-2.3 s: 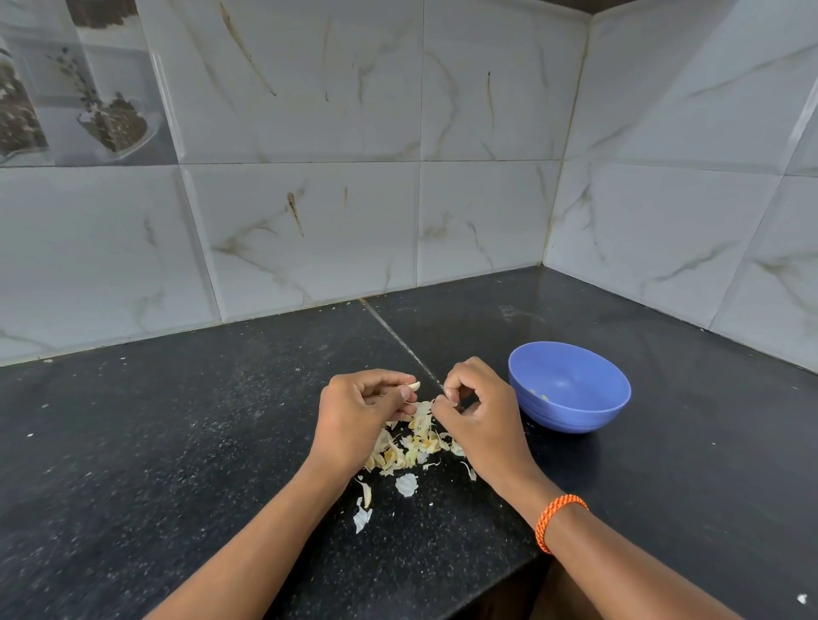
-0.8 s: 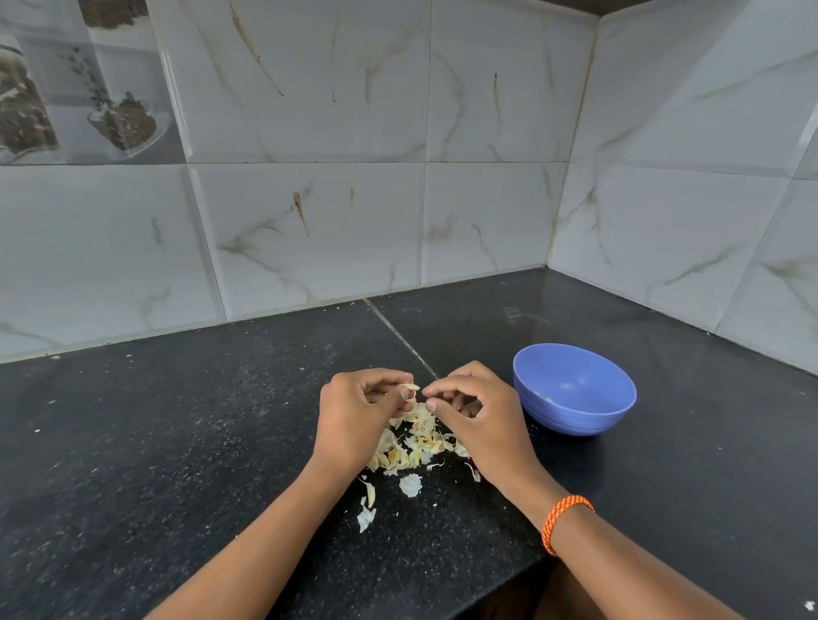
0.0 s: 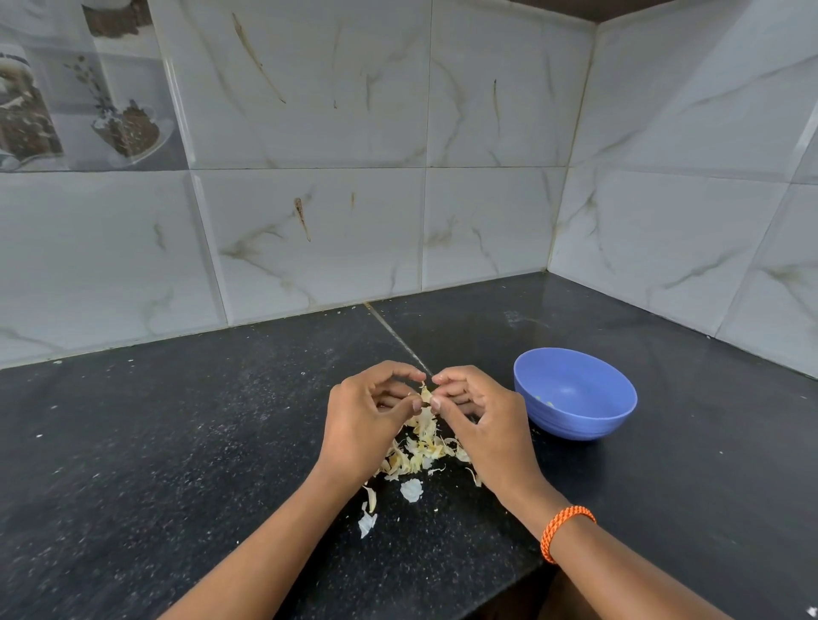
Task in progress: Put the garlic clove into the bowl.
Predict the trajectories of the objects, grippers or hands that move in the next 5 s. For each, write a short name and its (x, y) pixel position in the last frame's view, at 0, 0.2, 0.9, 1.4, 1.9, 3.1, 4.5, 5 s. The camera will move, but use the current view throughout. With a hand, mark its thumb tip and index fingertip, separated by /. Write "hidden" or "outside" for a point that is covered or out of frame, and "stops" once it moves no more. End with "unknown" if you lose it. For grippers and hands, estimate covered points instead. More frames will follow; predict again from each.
left hand: (416, 400)/(421, 377) (413, 395)/(425, 377) (418, 394)/(422, 396) (426, 402)/(430, 373) (431, 401)/(427, 401) (428, 399)/(424, 407) (426, 390)/(425, 388) (424, 391)/(425, 405)
right hand: (436, 398)/(437, 380) (439, 395)/(439, 379) (439, 396)/(442, 375) (438, 397)/(447, 366) (440, 397)/(449, 360) (437, 396)/(442, 370) (434, 400)/(443, 361) (437, 397)/(447, 356)

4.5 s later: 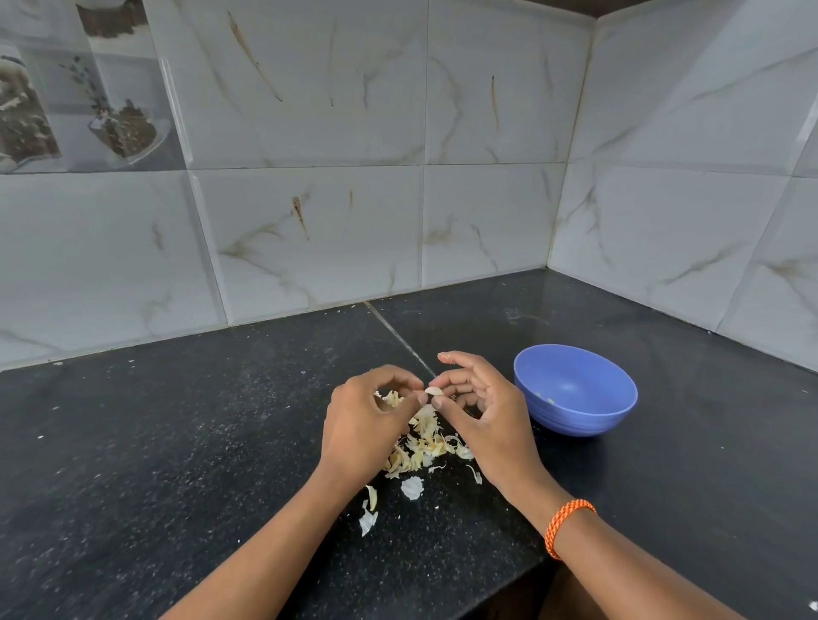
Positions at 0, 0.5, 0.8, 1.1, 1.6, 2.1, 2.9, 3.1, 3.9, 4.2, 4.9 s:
pale garlic clove: (433, 391) (430, 394) (433, 393) (433, 396) (433, 396) (438, 399) (427, 388) (424, 392) (416, 390) (416, 388) (424, 393)
left hand: (426, 388)/(424, 386) (424, 389)/(425, 403) (426, 393)/(429, 412) (432, 394)/(434, 399) (437, 403)/(437, 397) (438, 407)/(440, 396) (416, 391)/(422, 383) (416, 390)/(423, 385) (408, 386)/(413, 380) (407, 385)/(412, 379) (418, 390)/(420, 381)
right hand: (434, 398)/(443, 358) (437, 394)/(446, 353) (440, 391)/(451, 358) (440, 393)/(452, 363) (443, 394)/(459, 380) (445, 391)/(459, 381) (445, 386)/(436, 360) (429, 392)/(436, 365) (449, 392)/(436, 366) (432, 401)/(435, 381) (421, 394)/(435, 368)

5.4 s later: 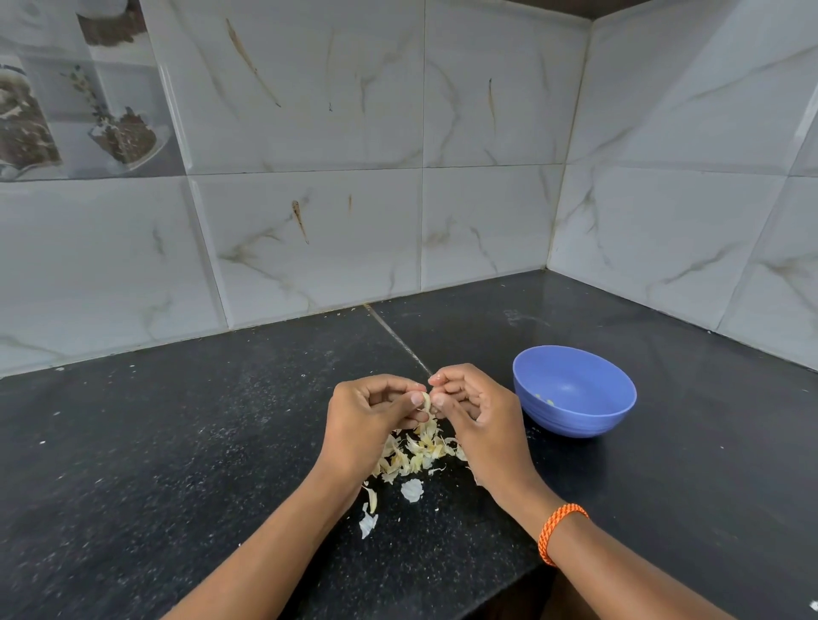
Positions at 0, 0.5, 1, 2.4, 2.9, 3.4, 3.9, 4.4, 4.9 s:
pale garlic clove: (426, 401) (423, 395) (424, 394) (448, 384) (541, 376) (579, 411) stops
left hand: (418, 395)/(422, 390) (415, 388)/(417, 389) (427, 395)/(421, 382) (404, 389)/(415, 365) (392, 383)/(396, 395) (368, 418)/(375, 415) (368, 420)/(372, 410) (373, 400)/(381, 389) (383, 388)/(387, 381)
right hand: (439, 395)/(435, 381) (425, 399)/(432, 374) (434, 394)/(441, 368) (461, 373)/(459, 353) (557, 361)/(547, 340) (414, 399)/(401, 407) (379, 411)/(376, 397) (421, 383)/(402, 376) (398, 387)/(395, 378)

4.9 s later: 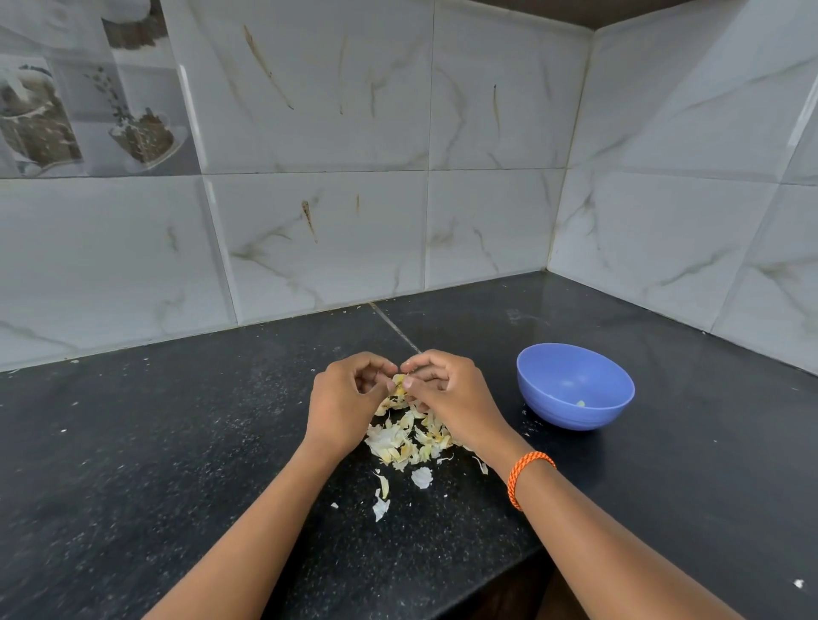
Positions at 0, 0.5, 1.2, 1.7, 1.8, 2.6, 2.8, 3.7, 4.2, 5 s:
yellowish garlic clove: (400, 382) (399, 374) (404, 372) (403, 372) (404, 371) (405, 373) (405, 373) (410, 376) (435, 363) (413, 381)
left hand: (393, 381)/(397, 375) (402, 381)/(402, 379) (383, 374)/(402, 368) (396, 373)/(402, 355) (389, 372)/(398, 355) (402, 372)/(401, 370) (402, 370)/(404, 377) (398, 367)/(405, 364) (377, 377)/(386, 370) (401, 375)/(406, 379)
right hand: (408, 381)/(405, 372) (408, 378)/(404, 369) (422, 372)/(407, 357) (413, 374)/(403, 359) (416, 374)/(408, 357) (410, 374)/(405, 372) (412, 373)/(401, 375) (419, 367)/(408, 360) (433, 369)/(431, 352) (410, 391)/(408, 375)

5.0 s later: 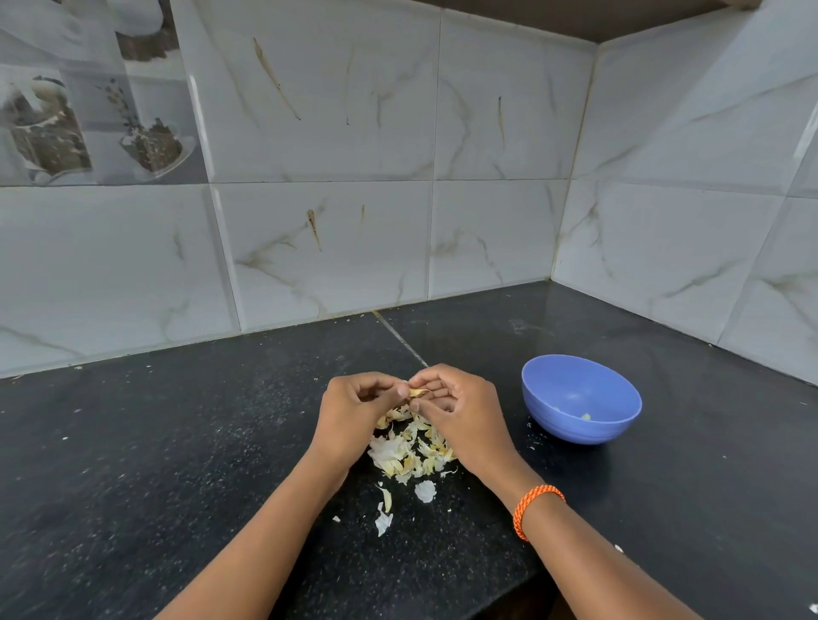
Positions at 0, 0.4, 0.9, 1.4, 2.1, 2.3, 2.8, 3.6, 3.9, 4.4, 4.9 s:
yellowish garlic clove: (417, 392) (412, 383) (403, 372) (416, 395) (453, 400) hidden hidden hidden hidden hidden hidden
left hand: (405, 386)/(410, 390) (397, 379)/(405, 383) (389, 371)/(394, 370) (409, 391)/(411, 385) (428, 405)/(437, 399) (407, 400)/(433, 396) (406, 411)/(429, 410) (445, 411)/(445, 399) (438, 406)/(444, 401) (451, 405)/(465, 416) (437, 398)/(433, 384)
right hand: (414, 402)/(412, 387) (422, 389)/(415, 377) (421, 395)/(406, 375) (445, 386)/(425, 381) (452, 407)/(451, 399) (467, 401)/(465, 396) (473, 408)/(460, 418) (459, 409)/(448, 397) (452, 409)/(452, 409) (452, 408)/(468, 415) (458, 403)/(450, 401)

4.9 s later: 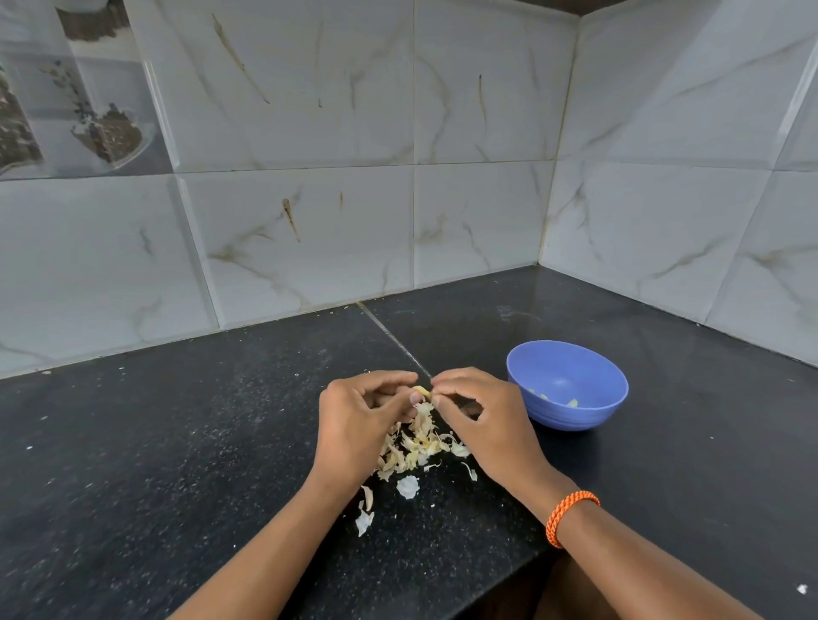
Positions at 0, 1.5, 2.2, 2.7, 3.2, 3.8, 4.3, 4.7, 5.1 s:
left hand: (418, 391)/(413, 376) (406, 395)/(405, 423) (409, 404)/(395, 431) (410, 393)/(422, 401) (420, 392)/(422, 393) (428, 390)/(426, 389) (420, 389)/(420, 395) stops
right hand: (440, 395)/(432, 393) (428, 401)/(423, 392) (441, 391)/(426, 391) (437, 395)/(428, 383) (446, 389)/(440, 376) (445, 389)/(438, 375) (440, 391)/(437, 374) (430, 397)/(421, 384) (434, 393)/(427, 388)

